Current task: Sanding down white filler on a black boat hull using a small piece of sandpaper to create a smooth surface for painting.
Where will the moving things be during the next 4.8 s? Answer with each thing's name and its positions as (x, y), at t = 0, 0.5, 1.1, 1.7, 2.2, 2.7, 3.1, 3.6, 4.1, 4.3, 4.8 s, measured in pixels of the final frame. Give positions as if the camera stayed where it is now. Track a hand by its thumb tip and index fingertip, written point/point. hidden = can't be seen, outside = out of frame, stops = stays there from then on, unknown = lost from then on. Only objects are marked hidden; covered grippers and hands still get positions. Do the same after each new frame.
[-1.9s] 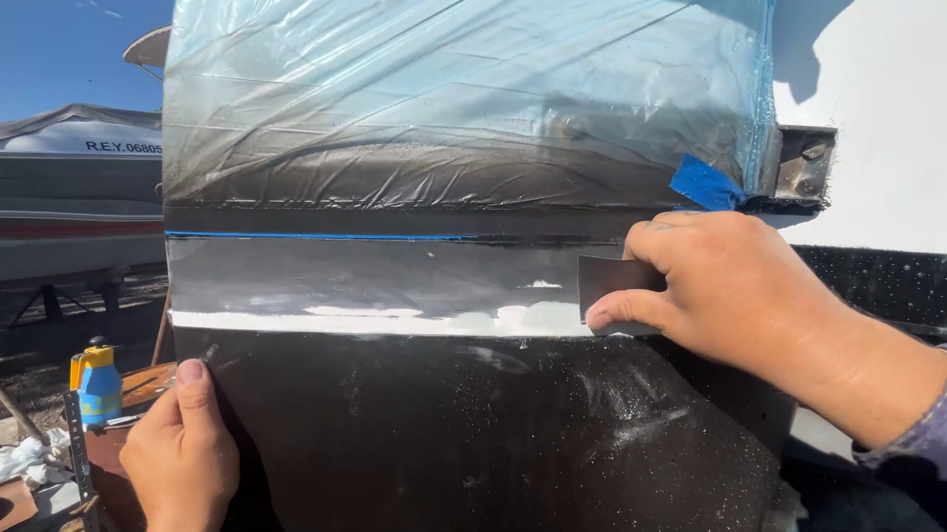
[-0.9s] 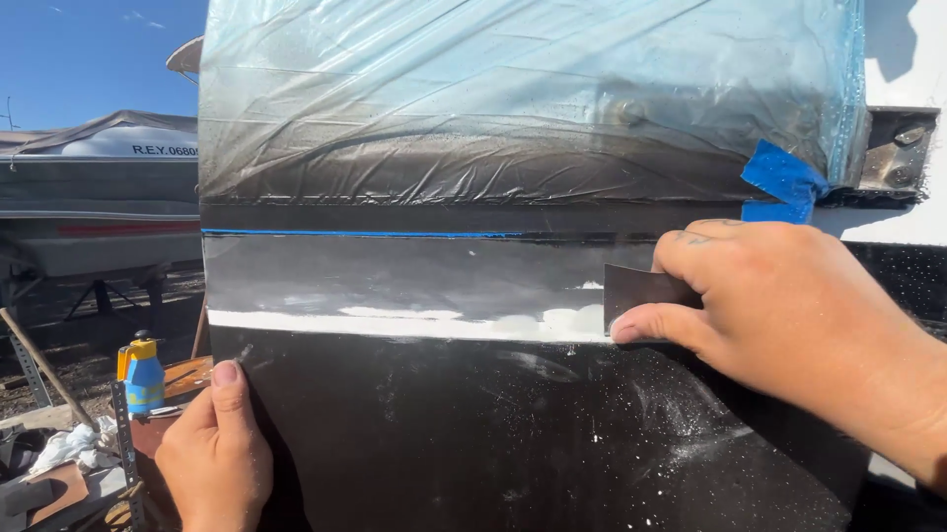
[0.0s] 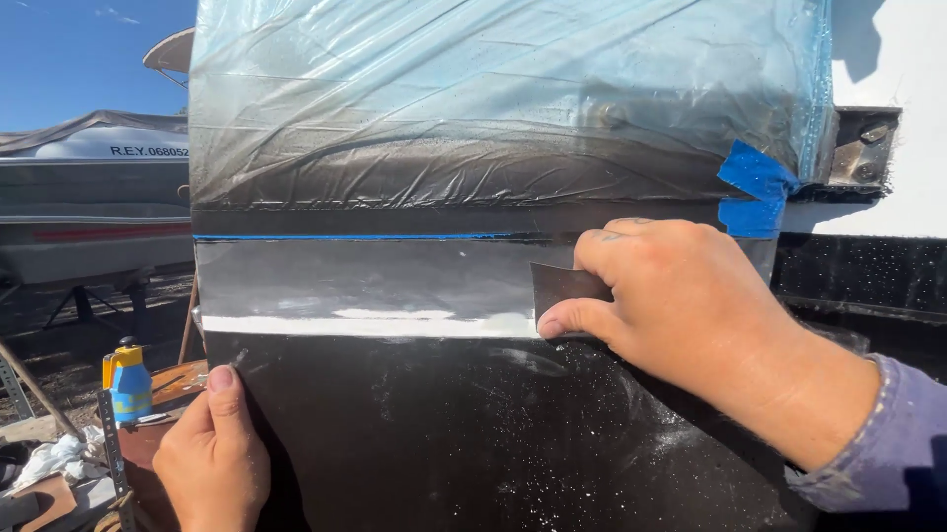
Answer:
small piece of dark sandpaper: (564, 291) (637, 292) (577, 297) (583, 297) (625, 286) (597, 294) (781, 326) (791, 409) (893, 374) (805, 365) (685, 318)
left hand: (217, 373)/(236, 443) (209, 375)/(233, 445) (209, 377)/(228, 451) (209, 376)/(226, 448) (206, 372)/(221, 451) (212, 385)/(223, 457) (276, 401)/(182, 351) (722, 470)/(635, 329) (611, 431)/(536, 315) (614, 424)/(504, 309) (612, 445)/(550, 321)
right hand: (543, 325)/(619, 293) (616, 331)/(705, 300) (552, 333)/(640, 306) (558, 330)/(647, 303) (602, 323)/(689, 296) (566, 333)/(662, 311) (730, 344)/(790, 369) (780, 397)/(759, 403) (873, 390)/(824, 346) (791, 377)/(764, 374) (650, 330)/(674, 315)

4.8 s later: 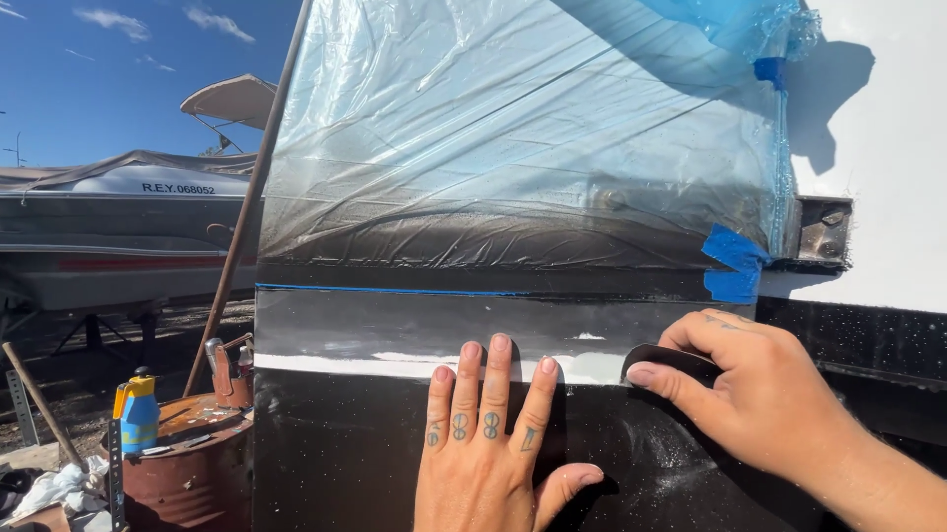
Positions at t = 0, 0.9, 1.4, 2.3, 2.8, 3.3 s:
small piece of dark sandpaper: (669, 365) (672, 369) (639, 346) (624, 355) (561, 347) (728, 365)
left hand: (602, 474)/(550, 362) (522, 460)/(484, 369) (298, 374)/(270, 410) (294, 374)/(256, 435) (299, 371)/(266, 428) (289, 369)/(259, 433)
right hand: (638, 374)/(661, 362) (644, 379)/(669, 364) (612, 362)/(662, 354) (587, 376)/(641, 362) (550, 373)/(611, 356) (768, 371)/(745, 352)

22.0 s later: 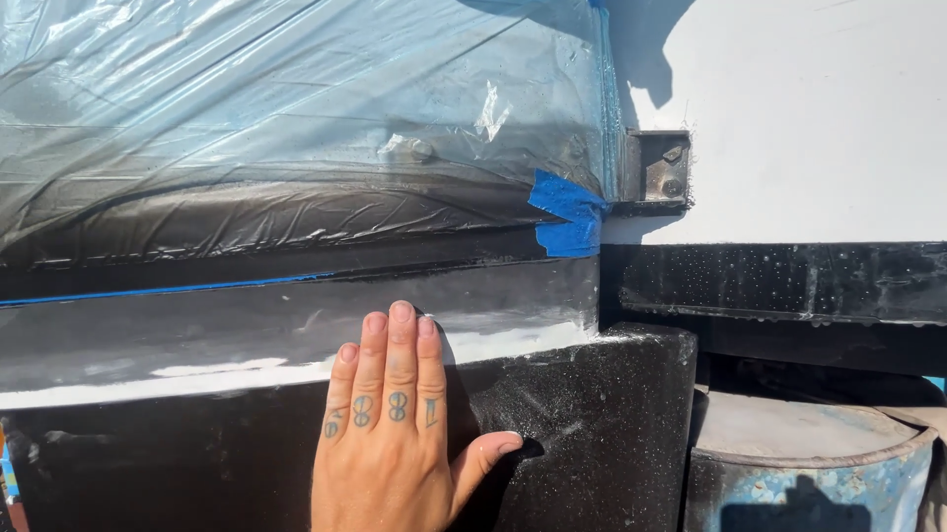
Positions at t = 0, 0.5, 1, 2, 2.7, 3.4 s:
small piece of dark sandpaper: hidden (659, 457) (467, 375) (550, 357) (446, 384) (398, 390)
left hand: (524, 438)/(425, 324) (400, 457)/(316, 342) (102, 381)/(47, 352) (69, 375)/(55, 400) stops

